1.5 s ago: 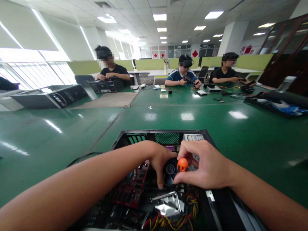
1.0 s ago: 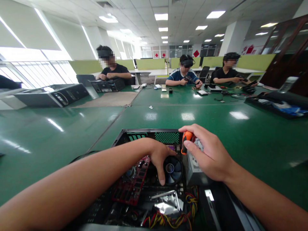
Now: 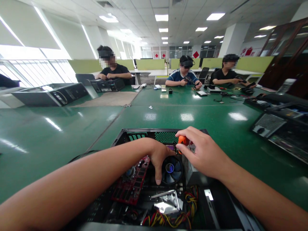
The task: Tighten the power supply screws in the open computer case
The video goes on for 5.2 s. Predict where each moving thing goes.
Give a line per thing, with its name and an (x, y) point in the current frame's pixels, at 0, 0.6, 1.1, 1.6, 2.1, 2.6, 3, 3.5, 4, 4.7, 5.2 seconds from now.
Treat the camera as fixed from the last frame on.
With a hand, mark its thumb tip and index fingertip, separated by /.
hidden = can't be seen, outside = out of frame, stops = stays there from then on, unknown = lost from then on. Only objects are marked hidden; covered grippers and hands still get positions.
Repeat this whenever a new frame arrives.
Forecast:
orange-handled screwdriver: (182, 142) (182, 142) (181, 143) (183, 155) (178, 160) (177, 161) (179, 164) (179, 160) (187, 141) (186, 140) (184, 143)
left hand: (158, 184)/(178, 159) (158, 185)/(178, 159) (158, 185)/(178, 158) (158, 182)/(179, 162) (159, 184)/(177, 170) (161, 187)/(176, 176) (161, 187)/(174, 174) (161, 186)/(176, 170) (161, 186)/(176, 162) stops
right hand: (182, 146)/(177, 139) (181, 147)/(178, 141) (179, 149)/(177, 143) (188, 155)/(175, 141) (184, 161)/(169, 150) (183, 163)/(167, 153) (179, 172)/(174, 159) (183, 161)/(173, 152) (189, 141)/(181, 131) (187, 142)/(180, 133) (182, 145)/(181, 138)

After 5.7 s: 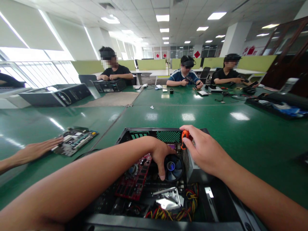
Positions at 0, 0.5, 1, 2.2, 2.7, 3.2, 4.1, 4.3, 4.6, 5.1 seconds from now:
orange-handled screwdriver: (184, 139) (181, 154) (179, 157) (188, 138) (186, 139) (184, 140) (180, 155) (180, 157) (177, 158) (179, 161)
left hand: (162, 181)/(177, 159) (161, 181)/(179, 160) (161, 179)/(177, 165) (162, 182)/(177, 160) (162, 182)/(177, 160) (163, 182)/(178, 159) (162, 181)/(180, 160) (162, 181)/(179, 162) (162, 182)/(177, 168) (162, 182)/(174, 171)
right hand: (188, 140)/(180, 131) (183, 156)/(174, 145) (181, 161)/(172, 150) (191, 138)/(183, 131) (188, 141)/(181, 133) (184, 143)/(180, 135) (183, 156)/(172, 146) (182, 158)/(172, 147) (180, 160)/(172, 150) (176, 171)/(176, 157)

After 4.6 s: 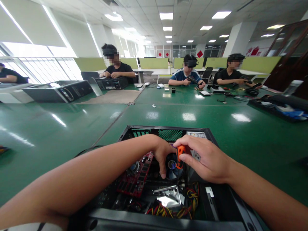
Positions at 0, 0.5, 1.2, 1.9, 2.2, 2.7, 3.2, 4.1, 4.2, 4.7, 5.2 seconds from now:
orange-handled screwdriver: (180, 156) (182, 159) (182, 157) (191, 136) (190, 136) (190, 137) (187, 138) (186, 150) (186, 153) (186, 156) (183, 158)
right hand: (183, 158)/(175, 148) (179, 169)/(178, 155) (184, 163)/(172, 150) (192, 137)/(188, 130) (191, 139)/(186, 132) (189, 139)/(185, 133) (190, 140)/(181, 129) (192, 151)/(181, 139) (191, 155)/(179, 143) (192, 159)/(178, 149) (185, 164)/(176, 153)

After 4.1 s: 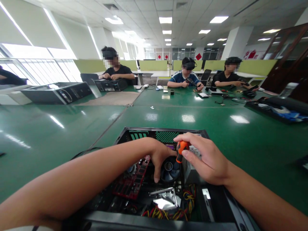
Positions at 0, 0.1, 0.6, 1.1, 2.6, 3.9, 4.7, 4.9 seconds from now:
orange-handled screwdriver: (181, 152) (181, 154) (180, 158) (178, 159) (183, 141) (183, 141) (178, 159) (177, 161)
left hand: (157, 184)/(181, 161) (155, 182)/(180, 162) (156, 179)/(176, 169) (156, 180)/(174, 172) (156, 182)/(178, 160) (156, 180)/(173, 158) (155, 177)/(172, 168) (155, 180)/(171, 171)
right hand: (186, 153)/(176, 141) (185, 156)/(174, 144) (186, 160)/(172, 150) (179, 166)/(171, 155) (187, 142)/(179, 135) (184, 143)/(178, 136) (181, 162)/(168, 151) (179, 166)/(168, 153)

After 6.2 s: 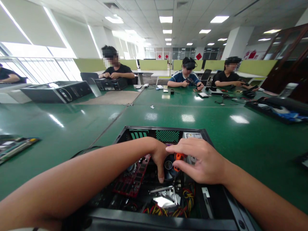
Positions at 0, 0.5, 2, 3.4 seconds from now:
orange-handled screwdriver: (179, 160) (178, 158) (183, 139) (182, 139)
left hand: (161, 182)/(175, 173) (160, 182)/(176, 171) (159, 178)/(174, 156) (158, 178)/(174, 157)
right hand: (178, 166)/(167, 151) (176, 164)/(173, 152) (184, 140)/(178, 130) (184, 142)/(178, 133)

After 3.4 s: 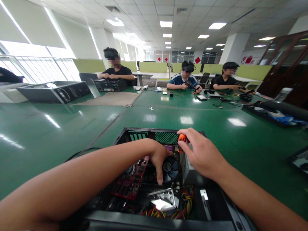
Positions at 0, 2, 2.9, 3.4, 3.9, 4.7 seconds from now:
orange-handled screwdriver: (181, 141) (175, 160) (184, 139) (182, 141) stops
left hand: (157, 180)/(173, 159) (159, 183)/(173, 173) (158, 181)/(173, 158) stops
right hand: (183, 143)/(178, 135) (176, 168)/(169, 152) (186, 139)/(178, 130) (184, 141)/(176, 131) (182, 143)/(176, 135) (180, 144)/(179, 139)

